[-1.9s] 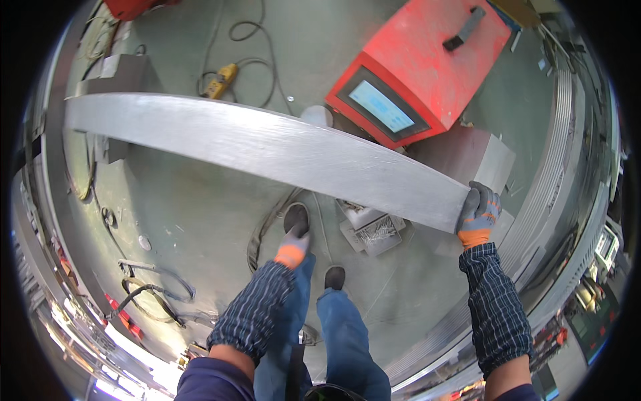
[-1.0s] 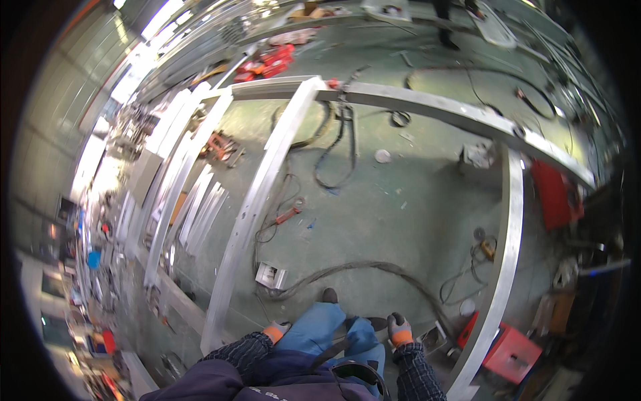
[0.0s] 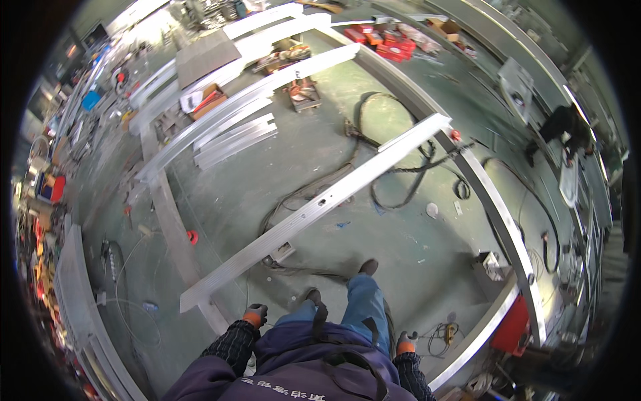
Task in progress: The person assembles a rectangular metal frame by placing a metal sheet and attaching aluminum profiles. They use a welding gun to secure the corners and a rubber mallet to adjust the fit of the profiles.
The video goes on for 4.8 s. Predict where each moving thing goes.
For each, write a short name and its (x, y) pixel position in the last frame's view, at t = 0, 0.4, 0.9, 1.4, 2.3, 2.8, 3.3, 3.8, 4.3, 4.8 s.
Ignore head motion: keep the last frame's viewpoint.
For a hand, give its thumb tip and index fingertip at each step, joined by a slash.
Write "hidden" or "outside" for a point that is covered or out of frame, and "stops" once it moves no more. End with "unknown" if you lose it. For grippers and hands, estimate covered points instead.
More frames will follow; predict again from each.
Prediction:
left hand: (265, 306)/(265, 306) (254, 301)/(254, 303) (259, 339)/(262, 341) (247, 245)/(247, 249) (225, 127)/(217, 114) (227, 123)/(221, 118) (178, 99)/(175, 106) (181, 95)/(181, 98) (172, 93)/(174, 103) (179, 99)/(184, 103)
right hand: (405, 331)/(409, 332) (393, 255)/(391, 259) (399, 219)/(400, 224) (404, 206)/(402, 211) (397, 204)/(396, 213) (334, 124)/(338, 128) (263, 81)/(265, 85) (243, 65)/(249, 66) (231, 53)/(242, 57) (235, 41)/(243, 43)

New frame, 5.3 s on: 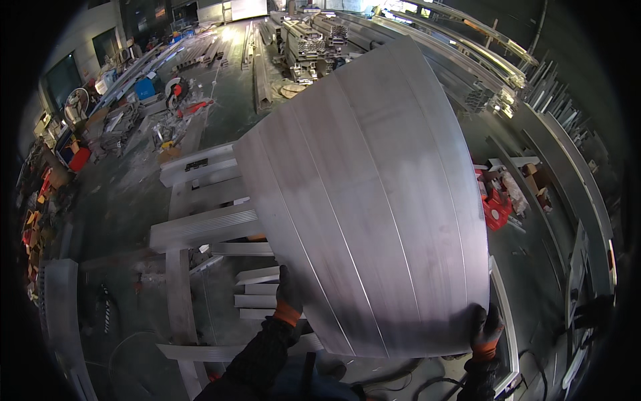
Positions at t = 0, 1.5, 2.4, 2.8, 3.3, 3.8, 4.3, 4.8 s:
large rectangular aluminum sheet: (371, 206) (473, 362) outside (417, 400) (420, 399) outside outside outside
left hand: (283, 270)/(299, 264) (383, 307)/(393, 308) (323, 358)/(323, 362) (322, 345)/(320, 349) (327, 347)/(325, 353) (323, 358)/(314, 349) (309, 353)/(307, 329) (360, 368)/(353, 364)
right hand: (482, 310)/(482, 307) outside outside outside outside outside outside outside

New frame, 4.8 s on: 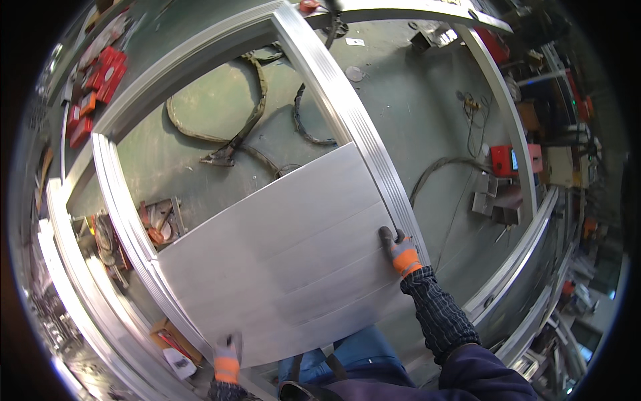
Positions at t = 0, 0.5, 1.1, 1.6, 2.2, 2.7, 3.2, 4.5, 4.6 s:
large rectangular aluminum sheet: (282, 259) (311, 248) (310, 245) (313, 238) (308, 245) (313, 245) (319, 242) (284, 256) (284, 255)
left hand: (235, 332)/(234, 336) (368, 120)/(344, 135) (353, 160)/(337, 138) (351, 159)/(336, 132) (348, 154)/(331, 133) (343, 155)/(328, 133) (341, 154)/(327, 135) (235, 350)/(245, 339) (234, 349)/(244, 339)
right hand: (381, 231)/(395, 232) (377, 233)/(389, 235) (373, 236)/(386, 237) (377, 258)/(389, 233) (386, 295)/(376, 297) (388, 294)/(376, 298) (387, 294)/(374, 298) (398, 284)/(380, 284) (399, 284)/(380, 284)

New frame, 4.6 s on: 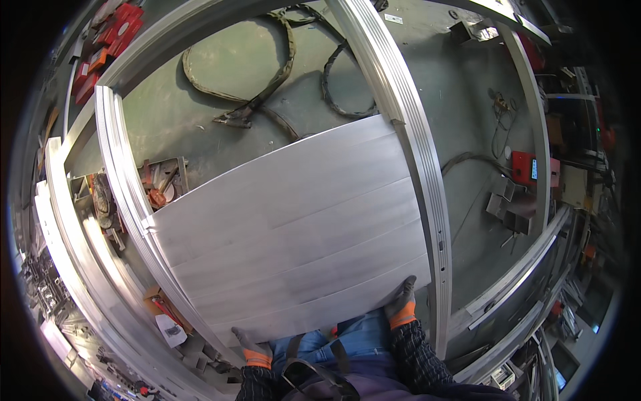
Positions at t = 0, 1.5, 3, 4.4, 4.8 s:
large rectangular aluminum sheet: (298, 233) (285, 236) (266, 218) (254, 185) (265, 175)
left hand: (233, 329)/(244, 317) (234, 318)/(252, 311) (231, 316)/(247, 300) (218, 285)/(230, 279) (204, 306)/(183, 303)
right hand: (416, 279)/(395, 275) (417, 271)/(398, 264) (360, 262)/(365, 250) (327, 248)/(335, 238) (325, 249)/(332, 239)

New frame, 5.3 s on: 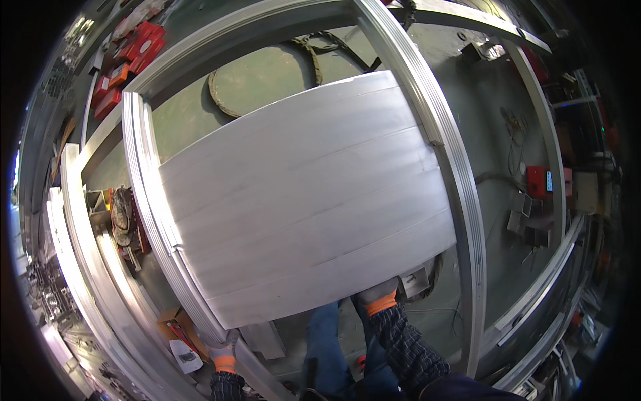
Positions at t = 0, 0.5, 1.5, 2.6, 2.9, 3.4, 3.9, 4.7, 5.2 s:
large rectangular aluminum sheet: (309, 198) (285, 187) (258, 181) (286, 158) stops
left hand: (233, 334)/(201, 326) (231, 334)/(202, 332) (234, 330)/(201, 330) (225, 328)/(199, 326) (220, 315)/(191, 320) (219, 314)/(189, 316) (213, 304)/(184, 303) (214, 301)/(185, 302) (210, 302)/(180, 302)
right hand: (356, 274)/(363, 259) (357, 258)/(365, 244) (336, 244)/(344, 233) (413, 235)/(420, 224) (458, 231)/(479, 213) (457, 235)/(477, 219) (454, 226)/(474, 210) stops

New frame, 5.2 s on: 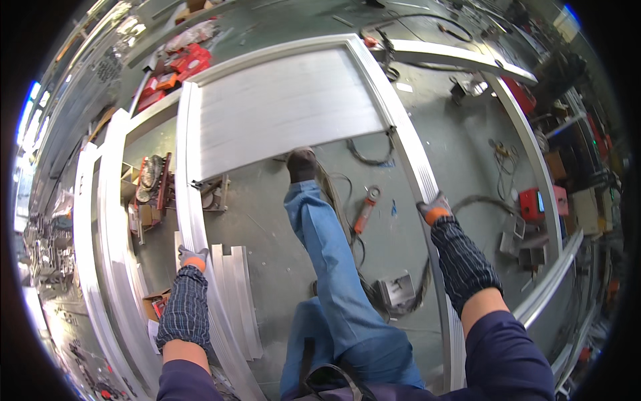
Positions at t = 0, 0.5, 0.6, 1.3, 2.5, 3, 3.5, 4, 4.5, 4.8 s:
left hand: (203, 252)/(177, 246) (210, 249)/(181, 242) (209, 249)/(182, 243) (213, 254)/(185, 250) (193, 233)/(167, 235) (209, 217)/(187, 226) (202, 219)/(193, 224) (217, 293)/(222, 301) (226, 265)/(219, 271) (222, 273)/(219, 275)
right hand: (419, 205)/(438, 195) (423, 202)/(441, 191) (422, 201)/(441, 190) (425, 201)/(444, 189) (373, 183)/(358, 179) (374, 158)/(373, 163) (207, 182)/(208, 177) (180, 205)/(183, 202) stops

